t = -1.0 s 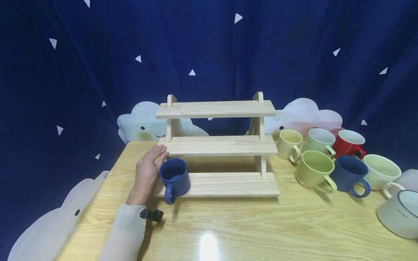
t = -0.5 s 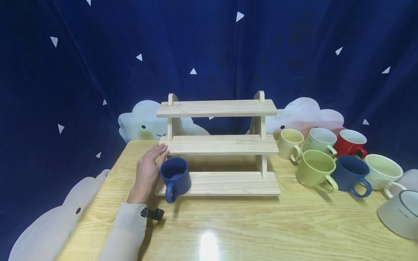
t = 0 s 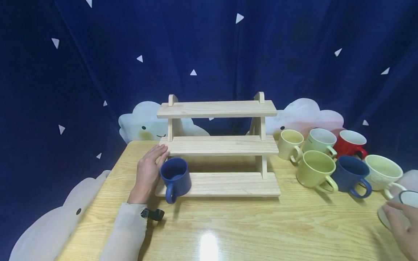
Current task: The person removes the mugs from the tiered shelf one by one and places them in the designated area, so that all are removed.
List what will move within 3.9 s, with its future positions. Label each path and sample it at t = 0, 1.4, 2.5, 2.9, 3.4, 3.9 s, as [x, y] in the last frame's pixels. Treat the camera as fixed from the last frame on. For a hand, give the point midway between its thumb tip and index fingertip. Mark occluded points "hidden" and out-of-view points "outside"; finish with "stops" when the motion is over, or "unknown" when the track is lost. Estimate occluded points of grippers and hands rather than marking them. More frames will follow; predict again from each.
right hand: [394, 200] [268, 190] [199, 196] [179, 195] [168, 196] [175, 196]

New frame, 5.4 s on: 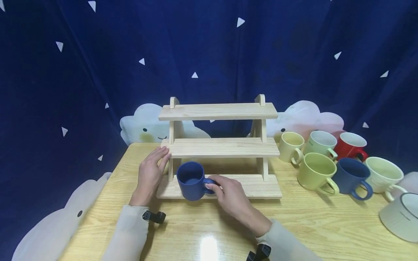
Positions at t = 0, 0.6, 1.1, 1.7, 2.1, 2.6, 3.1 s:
dark blue mug: [191, 181] [200, 184] [216, 186] [246, 182] [264, 182] [284, 186] [306, 191]
right hand: [208, 183] [218, 186] [235, 188] [266, 188] [286, 190] [309, 196] [331, 204]

